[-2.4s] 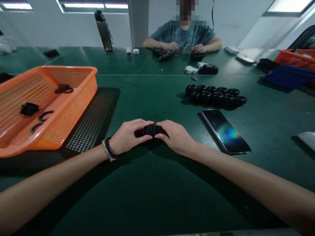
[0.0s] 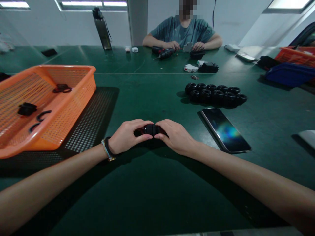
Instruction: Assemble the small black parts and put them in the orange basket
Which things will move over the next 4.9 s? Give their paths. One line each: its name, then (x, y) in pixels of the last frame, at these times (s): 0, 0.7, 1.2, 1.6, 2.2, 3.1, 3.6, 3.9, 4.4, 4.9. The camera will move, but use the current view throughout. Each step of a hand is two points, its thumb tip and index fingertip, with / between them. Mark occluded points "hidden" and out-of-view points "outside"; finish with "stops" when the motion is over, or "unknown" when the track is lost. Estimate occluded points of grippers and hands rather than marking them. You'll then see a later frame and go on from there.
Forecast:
left hand: (152, 135)/(154, 127) (153, 136)/(154, 126) (153, 134)/(154, 126) (154, 136)/(155, 129) (152, 134)/(154, 127) (155, 137)/(155, 128) (154, 136)/(154, 127) (153, 134)/(154, 128) (155, 137)/(156, 128) (156, 141)/(156, 127)
right hand: (151, 134)/(154, 130) (152, 133)/(154, 133) (153, 134)/(153, 126) (156, 130)/(155, 130) (153, 136)/(154, 131) (153, 135)/(157, 137) (153, 134)/(156, 137) (152, 138)/(154, 129) (154, 137)/(156, 133) (154, 133)/(156, 136)

